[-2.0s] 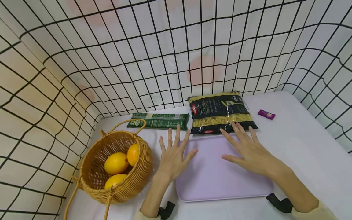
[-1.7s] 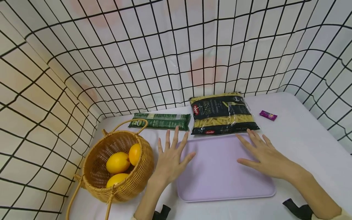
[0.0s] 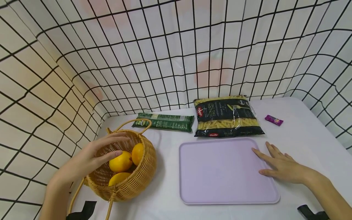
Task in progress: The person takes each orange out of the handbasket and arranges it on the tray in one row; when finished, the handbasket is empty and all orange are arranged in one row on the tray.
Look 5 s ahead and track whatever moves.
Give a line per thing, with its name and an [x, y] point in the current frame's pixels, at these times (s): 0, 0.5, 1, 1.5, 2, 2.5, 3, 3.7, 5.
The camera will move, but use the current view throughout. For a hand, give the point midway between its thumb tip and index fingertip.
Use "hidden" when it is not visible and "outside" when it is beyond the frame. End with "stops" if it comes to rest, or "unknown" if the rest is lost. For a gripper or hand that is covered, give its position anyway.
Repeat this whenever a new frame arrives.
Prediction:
orange: [137, 154] [137, 154] [137, 154] [137, 154] [136, 155] [134, 157] [133, 158] [133, 158] [130, 157]
left hand: [128, 145] [130, 141] [133, 146] [139, 149] [141, 149] [136, 152] [140, 153] [141, 154] [138, 152]

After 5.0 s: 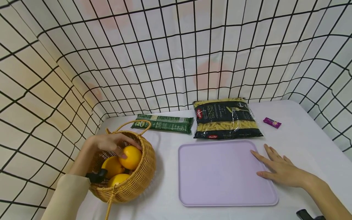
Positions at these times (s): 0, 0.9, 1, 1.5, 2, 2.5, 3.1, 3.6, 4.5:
orange: [130, 157] [120, 145] [121, 143] [151, 137] [182, 149] [185, 147] [188, 149] [186, 153] [187, 152]
left hand: [137, 153] [125, 141] [126, 138] [154, 135] [186, 147] [189, 144] [191, 147] stops

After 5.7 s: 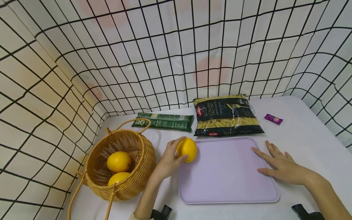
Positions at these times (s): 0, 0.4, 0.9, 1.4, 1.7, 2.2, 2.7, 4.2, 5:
left hand: [189, 146] [177, 152] [133, 136] [121, 134] [120, 136] [124, 142] [127, 152] [129, 153] [133, 156]

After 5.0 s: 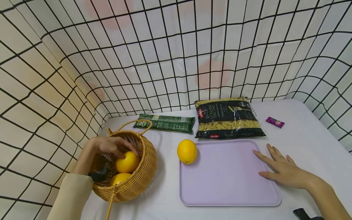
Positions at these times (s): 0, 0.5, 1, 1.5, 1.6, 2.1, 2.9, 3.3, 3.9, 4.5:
orange: [127, 162] [127, 162] [129, 157] [129, 158] [128, 158] [124, 151] [151, 132] [182, 142] [212, 152] [215, 156]
left hand: [134, 156] [136, 158] [138, 153] [139, 154] [138, 153] [133, 145] [156, 126] [188, 135] [218, 145] [222, 149]

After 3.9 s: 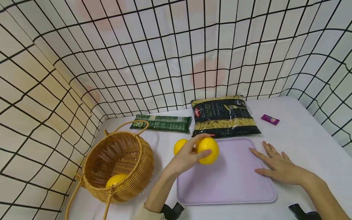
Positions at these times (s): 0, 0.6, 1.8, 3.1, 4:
left hand: [214, 144] [218, 148] [215, 142] [201, 150] [125, 153]

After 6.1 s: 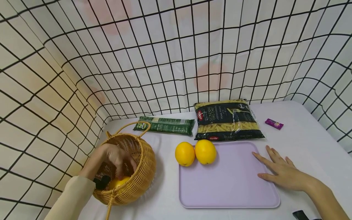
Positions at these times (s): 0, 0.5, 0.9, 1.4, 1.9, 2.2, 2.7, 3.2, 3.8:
orange: [119, 183] [117, 183] [117, 183] [118, 183] [117, 181] [117, 182] [117, 179] [117, 173] [121, 165]
left hand: [131, 177] [131, 181] [129, 181] [129, 180] [129, 177] [129, 179] [127, 175] [130, 167] [133, 160]

